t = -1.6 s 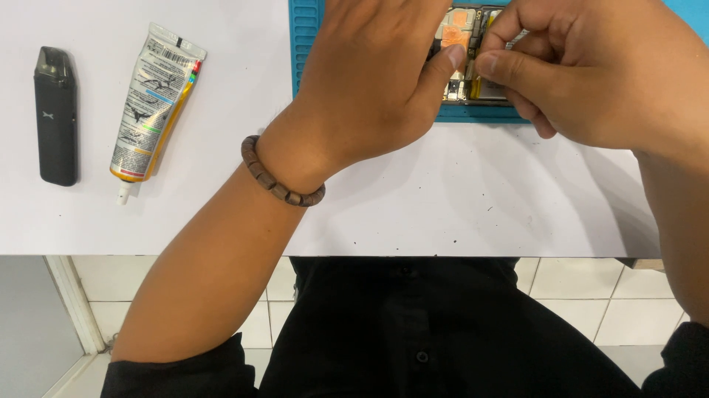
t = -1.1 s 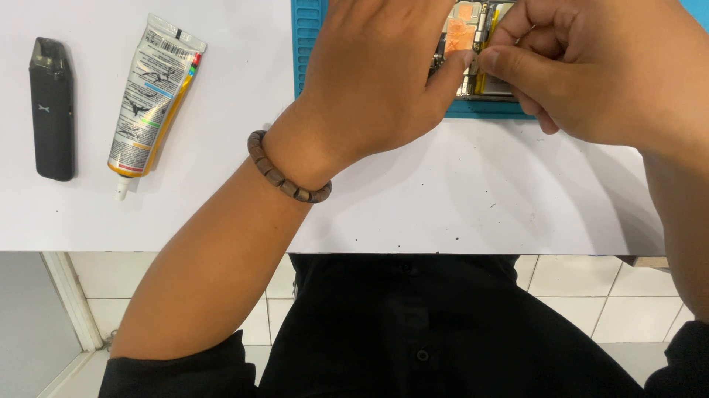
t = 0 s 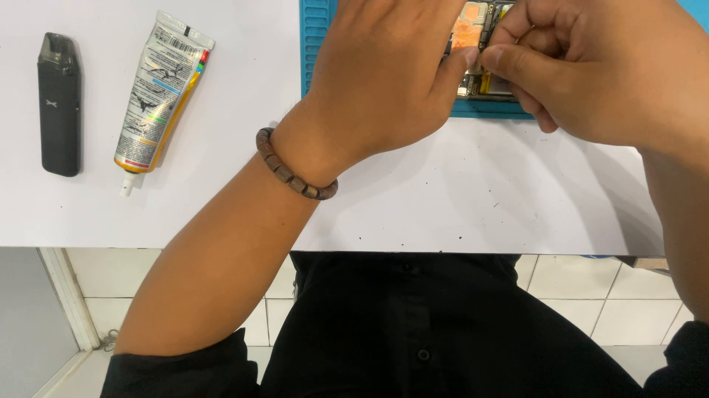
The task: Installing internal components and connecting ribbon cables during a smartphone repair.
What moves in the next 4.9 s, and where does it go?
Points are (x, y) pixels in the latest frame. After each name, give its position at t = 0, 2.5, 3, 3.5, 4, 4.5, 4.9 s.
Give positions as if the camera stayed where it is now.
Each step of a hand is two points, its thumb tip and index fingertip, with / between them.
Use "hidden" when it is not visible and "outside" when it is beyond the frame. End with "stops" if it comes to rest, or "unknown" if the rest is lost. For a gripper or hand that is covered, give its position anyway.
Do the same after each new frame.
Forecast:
right hand: (493, 49)/(505, 84) (513, 62)/(531, 45) (516, 60)/(480, 58) (522, 57)/(480, 56) (520, 58)/(503, 59) (524, 58)/(503, 58) (519, 62)/(493, 56)

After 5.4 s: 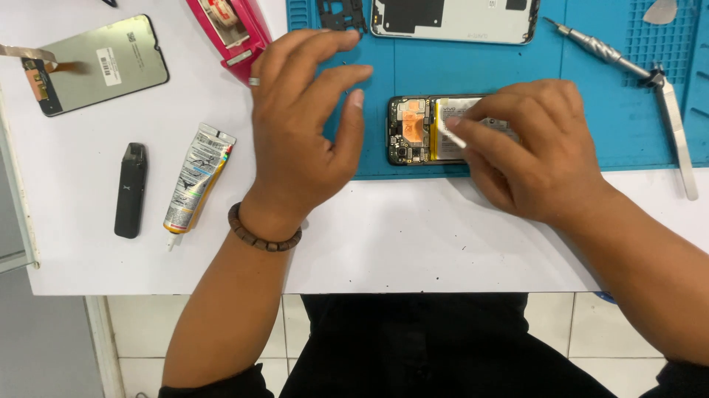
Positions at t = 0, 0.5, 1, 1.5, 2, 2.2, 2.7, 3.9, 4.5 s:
silver phone back cover: (454, 15) (452, 6) (473, 124) (459, 218) (458, 213) (454, 216) (459, 218) (461, 212) (463, 203)
thin orange ribbon cable: hidden hidden (462, 92) (450, 196) (451, 188) (447, 190) (453, 194) (449, 165) (448, 166)
left hand: (353, 88)/(367, 74) (304, 87)/(306, 53) (302, 112)/(317, 89) (394, 229)/(408, 232) (404, 231)/(404, 238) (409, 232)/(405, 239) (411, 236)/(408, 244) (418, 225)/(415, 236) (409, 215)/(414, 218)
right hand: (468, 138)/(456, 123) (488, 56)/outside (512, 174)/(529, 68) (485, 256)/(501, 197) (475, 205)/(475, 183) (474, 191)/(476, 179) (455, 204)/(450, 184) (453, 162)/(444, 153) (448, 163)/(440, 156)

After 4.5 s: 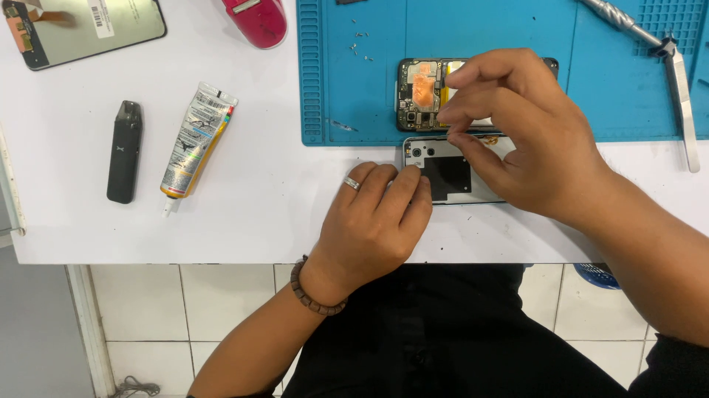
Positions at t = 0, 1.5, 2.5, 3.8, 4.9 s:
thin orange ribbon cable: (459, 129) (470, 132) (443, 117) (448, 123) (458, 148)
left hand: (417, 180)/(421, 184) (450, 129)/(440, 131) (431, 157)/(419, 123) (472, 195)/(430, 118) (454, 155)/(431, 112)
right hand: (457, 127)/(451, 118) (465, 133)/(470, 126) (456, 123)/(457, 118) (457, 119)/(463, 121) (486, 165)/(497, 137)

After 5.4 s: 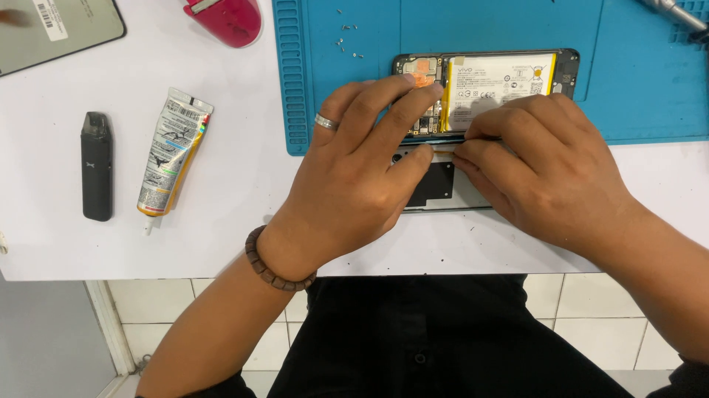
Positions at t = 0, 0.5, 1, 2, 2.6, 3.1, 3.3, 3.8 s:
thin orange ribbon cable: (445, 154) (449, 150) (447, 141) (441, 122) (452, 127) (461, 132) (460, 124) (464, 125)
left hand: (413, 136)/(410, 163) (426, 128)/(415, 156) (436, 132)/(426, 150) (449, 184)/(426, 128) (453, 191)/(428, 123) (462, 194)/(426, 129) (463, 192)/(431, 122) (464, 186)/(438, 118)
right hand: (457, 148)/(477, 149) (463, 154)/(475, 152) (456, 135)/(468, 133) (460, 119)/(475, 124) (464, 117)/(482, 129) (502, 125)/(513, 113) (490, 194)/(521, 145) (487, 212)/(521, 161)

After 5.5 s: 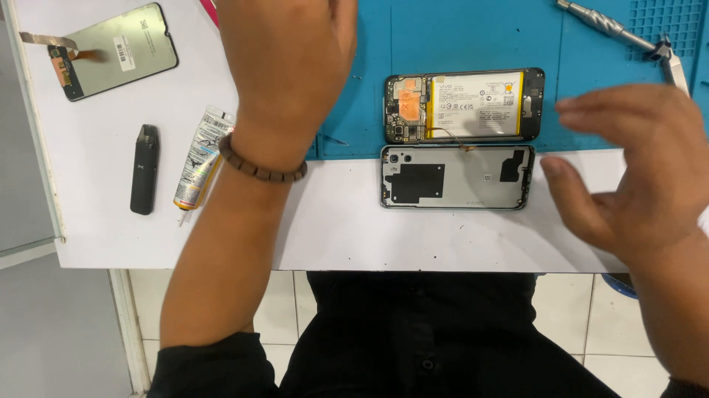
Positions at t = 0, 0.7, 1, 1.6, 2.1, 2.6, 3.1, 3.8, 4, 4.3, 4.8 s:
black plastic motherboard cover: hidden (408, 93) (402, 103) (397, 104) (398, 105) (397, 105) (397, 101) (395, 97) stops
left hand: outside/(319, 25) (360, 107)/(365, 100) (375, 109)/(373, 124) (377, 125)/(376, 91) (392, 128)/(393, 71) (397, 133)/(389, 76) (401, 132)/(391, 73) (403, 135)/(392, 75) (406, 135)/(393, 76) (397, 130)/(395, 77) (395, 129)/(392, 83)
right hand: (544, 150)/(570, 112) (437, 81)/(429, 90) (430, 89)/(420, 87) (428, 93)/(415, 79) (426, 93)/(414, 79) (424, 113)/(411, 71) (430, 125)/(417, 68) (424, 124)/(413, 64) (425, 118)/(417, 79) (422, 128)/(415, 81) (424, 129)/(422, 79)

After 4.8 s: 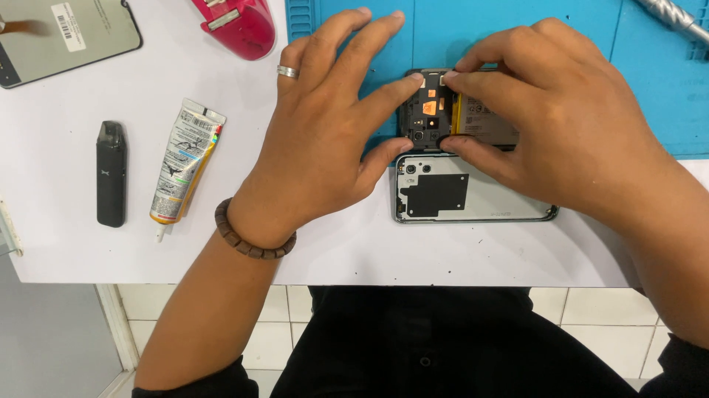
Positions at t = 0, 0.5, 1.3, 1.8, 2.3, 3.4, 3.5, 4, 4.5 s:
black plastic motherboard cover: (427, 111) (427, 112) (444, 138) stops
silver precision screwdriver: (676, 19) (676, 19) (648, 1) outside (695, 29) (597, 53) (546, 43) (512, 37) (491, 61)
tiny screw: hidden hidden hidden hidden (482, 92) (466, 92) (457, 93) hidden hidden
left hand: (414, 137)/(415, 83) (415, 135)/(417, 77) (345, 71)/(348, 38) (359, 30)/(358, 39) (467, 103)/(451, 74) (455, 94)/(448, 43) (449, 95)/(460, 40) (442, 98)/(462, 33) (444, 94)/(454, 27)
right hand: (446, 136)/(450, 79) (447, 137)/(451, 82) (682, 21)/(693, 13) outside (659, 11)/outside (534, 67)/(618, 37) (507, 69)/(549, 35) (499, 57)/(510, 17) (435, 81)/(515, 36)

